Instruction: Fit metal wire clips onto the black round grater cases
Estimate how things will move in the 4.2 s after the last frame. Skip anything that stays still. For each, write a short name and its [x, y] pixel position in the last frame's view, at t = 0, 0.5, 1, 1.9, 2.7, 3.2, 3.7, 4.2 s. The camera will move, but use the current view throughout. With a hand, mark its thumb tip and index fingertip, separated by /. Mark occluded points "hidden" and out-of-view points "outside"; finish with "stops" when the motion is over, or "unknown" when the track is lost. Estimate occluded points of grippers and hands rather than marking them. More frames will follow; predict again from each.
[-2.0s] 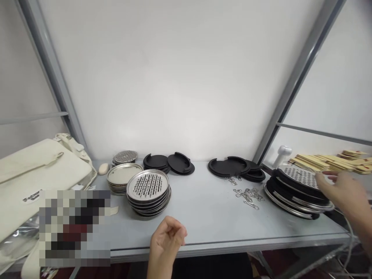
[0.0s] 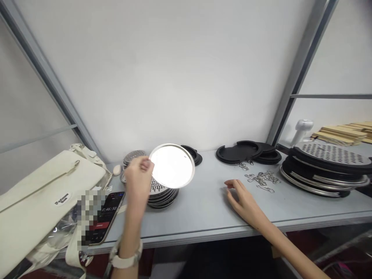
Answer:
round shallow metal tray: [171, 166] [216, 198] stops
small perforated metal disc: [134, 155] [134, 155] [134, 155] [134, 147] [222, 199] [215, 193] stops
left hand: [151, 164]/[151, 160] [195, 191]/[198, 195] [159, 158]/[158, 160] [136, 145]/[136, 146] [225, 215]/[227, 218] [216, 208]/[219, 209] [211, 208]/[219, 206] [208, 207]/[221, 211]
right hand: [228, 190]/[226, 186] [234, 186]/[233, 186] [230, 189]/[226, 190] [231, 190]/[226, 190] [237, 183]/[229, 188] [231, 189]/[226, 189] stops

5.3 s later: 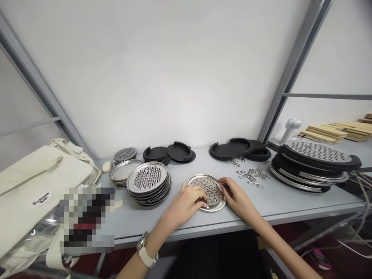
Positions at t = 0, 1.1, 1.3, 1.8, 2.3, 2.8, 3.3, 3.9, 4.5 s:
round shallow metal tray: [206, 193] [198, 187] [199, 187] [200, 187] [200, 187] [200, 187] [200, 186] [202, 186] [203, 188]
small perforated metal disc: [205, 192] [198, 186] [199, 186] [200, 185] [200, 186] [200, 185] [200, 186] [202, 185] [204, 187]
left hand: [207, 203]/[208, 203] [203, 196]/[203, 198] [203, 196]/[203, 197] [203, 196]/[204, 197] [202, 195]/[203, 196] [203, 195]/[204, 197] [204, 196]/[204, 197] [203, 194]/[204, 196] [205, 198]/[206, 194]
right hand: [222, 186]/[218, 185] [210, 206]/[205, 202] [210, 205]/[204, 201] [210, 202]/[205, 202] [211, 203]/[204, 200] [211, 203]/[205, 202] [212, 202]/[211, 202] [213, 201]/[209, 203] [212, 192]/[210, 177]

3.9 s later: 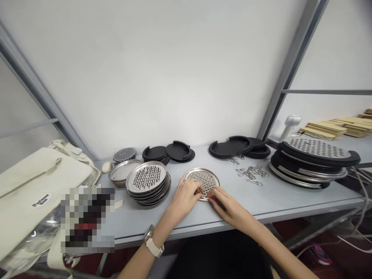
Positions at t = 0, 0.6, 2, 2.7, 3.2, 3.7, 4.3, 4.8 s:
round shallow metal tray: [202, 184] [203, 186] [201, 190] [202, 190] [204, 192] [204, 193] [204, 187] [203, 189]
small perforated metal disc: [202, 184] [203, 186] [201, 189] [202, 189] [203, 191] [203, 192] [203, 186] [202, 188]
left hand: [202, 192]/[203, 194] [205, 197]/[205, 193] [208, 207]/[199, 173] [207, 206]/[199, 175] [208, 211]/[199, 180] [206, 210]/[199, 180] [193, 190]/[193, 193] [183, 191]/[184, 191]
right hand: [212, 199]/[208, 201] [211, 191]/[210, 175] [210, 205]/[201, 168] [209, 205]/[201, 171] [209, 204]/[201, 177] [207, 198]/[207, 199] [199, 188]/[203, 191] [192, 177]/[193, 179]

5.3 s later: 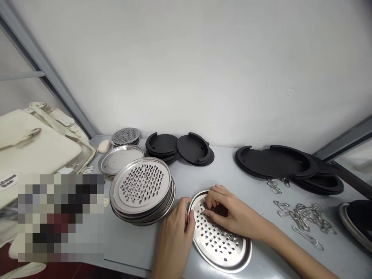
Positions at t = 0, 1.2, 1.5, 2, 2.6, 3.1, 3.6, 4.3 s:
round shallow metal tray: [220, 231] [216, 238] [215, 242] [216, 236] [218, 235] [219, 231] [222, 233] [223, 234]
small perforated metal disc: [219, 228] [215, 235] [214, 238] [215, 234] [218, 234] [218, 229] [222, 230] [222, 231]
left hand: [190, 213]/[192, 203] [185, 217]/[198, 201] [184, 220]/[199, 202] [191, 219]/[198, 204] [199, 220]/[202, 205] [226, 236]/[206, 202] [230, 236]/[206, 202] [221, 228]/[206, 203]
right hand: [208, 210]/[211, 211] [208, 203]/[210, 208] [205, 208]/[200, 211] [207, 198]/[205, 207] [208, 197]/[208, 204] [209, 191]/[215, 204] stops

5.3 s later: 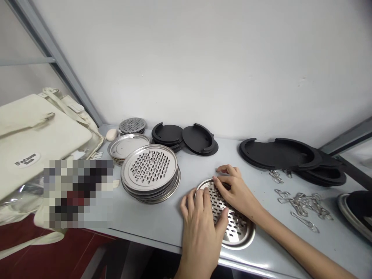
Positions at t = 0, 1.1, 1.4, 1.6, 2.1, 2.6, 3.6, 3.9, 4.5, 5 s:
left hand: [222, 207]/[212, 190] [220, 206]/[211, 191] [219, 206]/[211, 191] [219, 206]/[212, 190] [218, 205]/[212, 191] [216, 205]/[218, 192] [214, 205]/[219, 193] [215, 206]/[218, 196] [213, 206]/[217, 189] [195, 209]/[207, 186]
right hand: [213, 178]/[217, 192] [219, 176]/[219, 190] [220, 176]/[220, 191] [221, 175]/[223, 191] [221, 175]/[221, 191] [221, 175]/[220, 191] [220, 175]/[220, 192] [223, 177]/[220, 192] [221, 186]/[218, 180] [219, 185]/[215, 180]

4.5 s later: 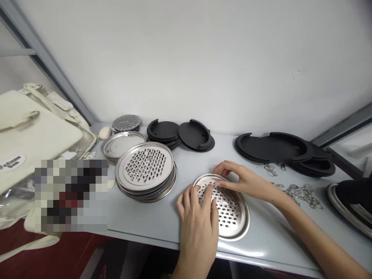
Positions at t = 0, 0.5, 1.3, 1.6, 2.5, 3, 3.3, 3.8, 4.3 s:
round shallow metal tray: [220, 207] [221, 205] [216, 206] [213, 204] [224, 212] [214, 205] stops
round perforated metal grater lid: [144, 166] [144, 166] [144, 164] [144, 164] [221, 194] [214, 200] [213, 200] [212, 199] [211, 198]
left hand: [210, 202]/[214, 185] [193, 206]/[204, 182] [155, 188]/[154, 181] [154, 186]/[157, 185] [191, 194]/[193, 200] [197, 203]/[187, 217] [196, 204]/[188, 218] [196, 200]/[187, 217] [196, 200]/[188, 216]
right hand: [218, 182]/[215, 176] [216, 181]/[212, 176] [214, 174]/[213, 177] [213, 174]/[212, 177] [240, 168]/[238, 187] [224, 180]/[221, 178] [221, 180]/[218, 176] [217, 178]/[221, 177] [216, 176]/[220, 176]

